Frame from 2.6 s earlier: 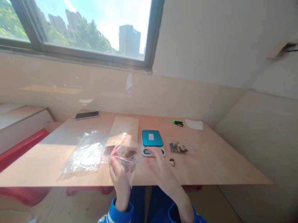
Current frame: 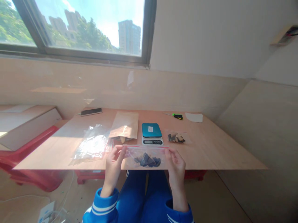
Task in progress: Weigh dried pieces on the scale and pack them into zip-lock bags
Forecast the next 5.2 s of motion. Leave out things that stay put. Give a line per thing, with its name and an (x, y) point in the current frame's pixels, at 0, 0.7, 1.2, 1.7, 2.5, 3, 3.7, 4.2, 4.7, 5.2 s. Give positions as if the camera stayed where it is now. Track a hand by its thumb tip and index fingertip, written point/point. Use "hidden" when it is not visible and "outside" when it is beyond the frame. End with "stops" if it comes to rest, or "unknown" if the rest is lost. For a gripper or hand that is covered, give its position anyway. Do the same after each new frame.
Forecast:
left hand: (126, 147)/(127, 150) (125, 146)/(126, 151) (130, 149)/(129, 149) (128, 149)/(126, 148) (130, 149)/(130, 149) (133, 150)/(131, 152) (132, 149)/(130, 152) (136, 153)/(135, 151) stops
right hand: (165, 150)/(163, 150) (164, 149)/(161, 150) (158, 148)/(156, 151) (159, 149)/(158, 151) (156, 149)/(156, 147) (153, 149)/(152, 148) (155, 151)/(154, 153) (150, 152)/(150, 151) (150, 152)/(149, 153) (153, 153)/(154, 144)

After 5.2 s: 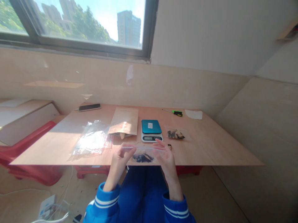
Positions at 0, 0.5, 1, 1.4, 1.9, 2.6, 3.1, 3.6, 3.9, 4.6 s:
filled clear zip-lock bag: (143, 155) (147, 157) (147, 156) (146, 156) (147, 156) (147, 157) (147, 157) (145, 157) (143, 157) (137, 159)
left hand: (136, 149)/(134, 148) (142, 152)/(142, 151) (144, 152)/(143, 152) (143, 152)/(143, 152) (144, 152)/(144, 154) (145, 153)/(145, 154) (146, 153)/(146, 154) (143, 153)/(143, 152) (138, 151)/(136, 152) (125, 147)/(130, 150)
right hand: (154, 149)/(155, 141) (152, 151)/(152, 153) (155, 150)/(152, 153) (148, 152)/(148, 152) (151, 151)/(149, 153) (150, 152)/(149, 153) (152, 150)/(150, 154) (149, 150)/(146, 154) (148, 151)/(147, 153) (145, 153)/(145, 154)

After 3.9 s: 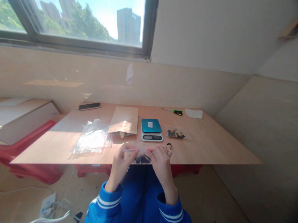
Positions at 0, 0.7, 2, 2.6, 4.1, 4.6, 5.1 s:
filled clear zip-lock bag: (143, 155) (137, 157) (146, 151) (176, 131) stops
left hand: (138, 150)/(137, 151) (125, 145)/(130, 149) (120, 141)/(133, 142) (120, 141)/(133, 144) (108, 142)/(111, 142) (112, 136)/(115, 123) (119, 135)/(125, 126)
right hand: (148, 150)/(147, 152) (145, 152)/(146, 153) (159, 146)/(158, 145) (191, 130)/(200, 130) (125, 140)/(125, 140) (121, 138)/(123, 136) (128, 136)/(127, 133)

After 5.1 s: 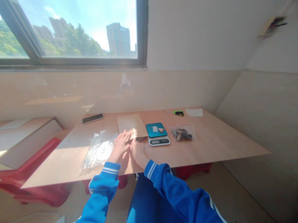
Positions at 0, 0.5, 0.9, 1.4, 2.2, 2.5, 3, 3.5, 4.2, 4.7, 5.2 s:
pale dried slices: hidden hidden hidden (135, 136) (136, 137) (139, 138) (156, 128) stops
left hand: (127, 144)/(131, 134) (128, 135)/(132, 129) (128, 134)/(131, 128) (130, 133)/(133, 128) (130, 134)/(133, 129) (131, 133)/(133, 129) (129, 132)/(132, 127) (128, 133)/(131, 129) (131, 137)/(134, 133) stops
right hand: (135, 144)/(134, 141) (135, 140)/(137, 138) (132, 137)/(136, 140) (136, 138)/(138, 136) (136, 139)/(138, 137) (142, 137)/(141, 138) (159, 130)/(159, 129) (158, 133)/(154, 129) (135, 137)/(132, 133) (137, 136)/(134, 132) (137, 138)/(133, 135)

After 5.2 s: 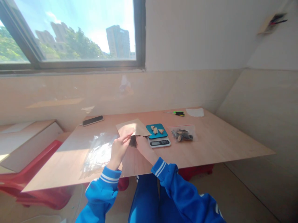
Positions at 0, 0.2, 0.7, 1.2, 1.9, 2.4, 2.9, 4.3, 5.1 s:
brown dried chunks: hidden (133, 141) (158, 134) stops
left hand: (130, 138)/(133, 134) (128, 137)/(131, 132) (125, 136)/(128, 131) (123, 136)/(127, 131) (125, 136)/(129, 131) (128, 139)/(131, 134) (128, 139)/(131, 134) (122, 135)/(126, 130) (122, 137)/(126, 131)
right hand: (137, 140)/(133, 136) (134, 144)/(130, 140) (153, 134)/(156, 132) (156, 135)/(155, 131) (144, 140)/(138, 141) (136, 136)/(132, 132) unknown

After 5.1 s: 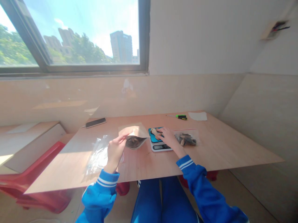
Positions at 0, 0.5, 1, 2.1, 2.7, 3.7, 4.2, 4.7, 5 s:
empty clear zip-lock bag: hidden hidden hidden hidden hidden hidden (105, 155) (104, 158) (141, 148)
left hand: (125, 140)/(129, 135) (130, 142)/(134, 137) (130, 144)/(134, 138) (121, 141)/(124, 136) (121, 142)/(124, 137) (127, 148)/(129, 144) (116, 153)/(118, 152) (111, 153)/(113, 152) (140, 149)/(138, 145)

